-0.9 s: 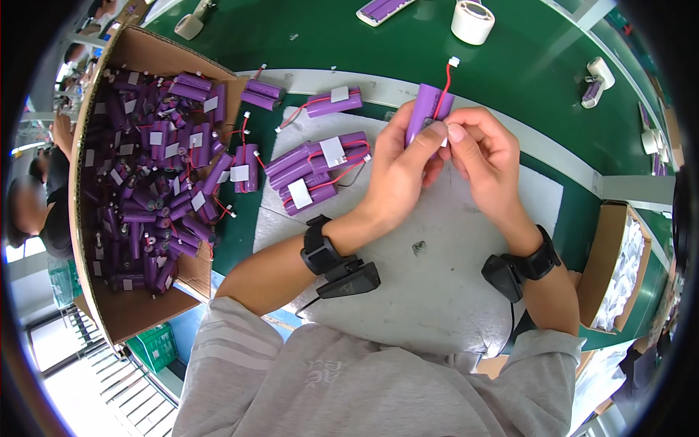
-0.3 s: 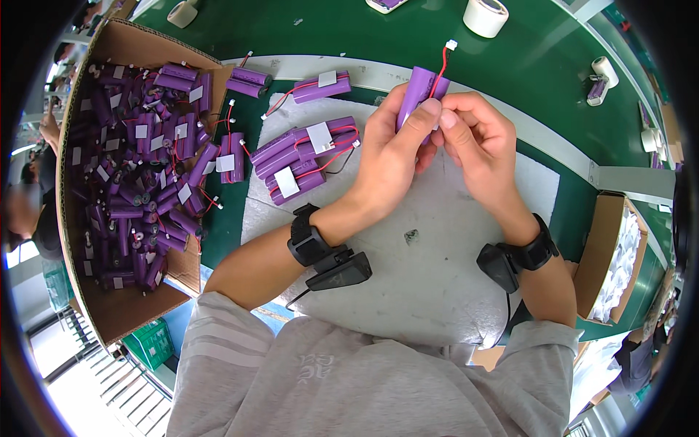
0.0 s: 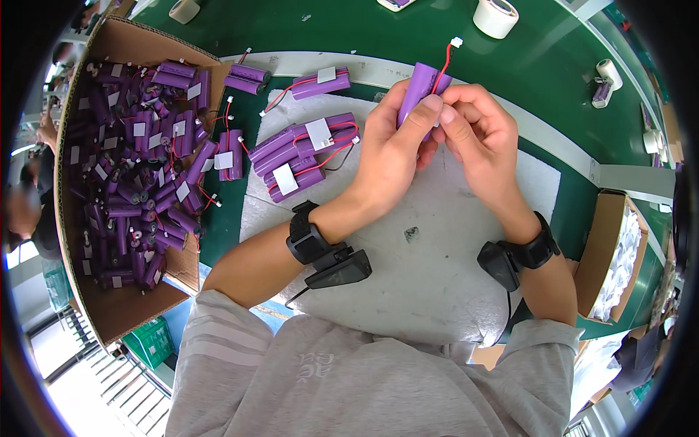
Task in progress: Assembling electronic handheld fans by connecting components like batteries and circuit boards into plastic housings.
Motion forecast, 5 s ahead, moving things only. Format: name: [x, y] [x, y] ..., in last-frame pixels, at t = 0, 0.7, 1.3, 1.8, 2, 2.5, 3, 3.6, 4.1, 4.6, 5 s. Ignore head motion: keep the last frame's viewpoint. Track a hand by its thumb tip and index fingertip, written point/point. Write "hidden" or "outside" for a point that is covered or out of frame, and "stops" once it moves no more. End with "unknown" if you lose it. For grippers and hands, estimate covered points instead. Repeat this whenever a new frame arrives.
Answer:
purple battery pack with red wire: [423, 97] [427, 99] [427, 99] [432, 105] [437, 108] [438, 109] [439, 111] [449, 118] [450, 119] [446, 114] [445, 110]
left hand: [435, 93]/[442, 94] [451, 109]/[446, 91] [446, 103]/[447, 98] [445, 96]/[455, 102] [447, 98]/[460, 108] [443, 97]/[459, 113] [452, 112]/[461, 111] [465, 127]/[470, 114] [466, 134]/[466, 109] [463, 136]/[464, 102] [460, 137]/[463, 100]
right hand: [442, 109]/[435, 103] [446, 114]/[438, 99] [446, 112]/[436, 98] [471, 94]/[457, 81] [476, 87]/[462, 72] [472, 87]/[456, 75] [474, 85]/[459, 78] [456, 110]/[455, 60] stops

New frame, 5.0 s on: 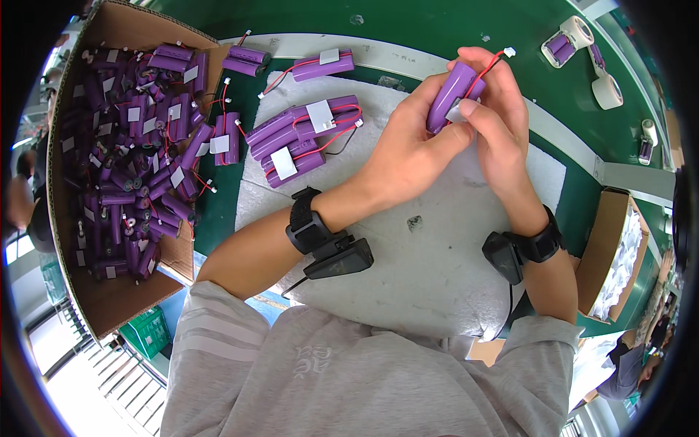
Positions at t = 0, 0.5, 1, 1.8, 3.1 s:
purple battery pack with red wire: [453, 98] [458, 108] [454, 106] [433, 77] [444, 94]
left hand: [468, 127]/[471, 89] [471, 140]/[469, 91] [469, 137]/[468, 86] [431, 90]/[419, 49] [438, 80]/[453, 85]
right hand: [465, 100]/[462, 51] [462, 103]/[463, 58] [456, 103]/[458, 59] [443, 89]/[438, 89] [523, 141]/[520, 134]

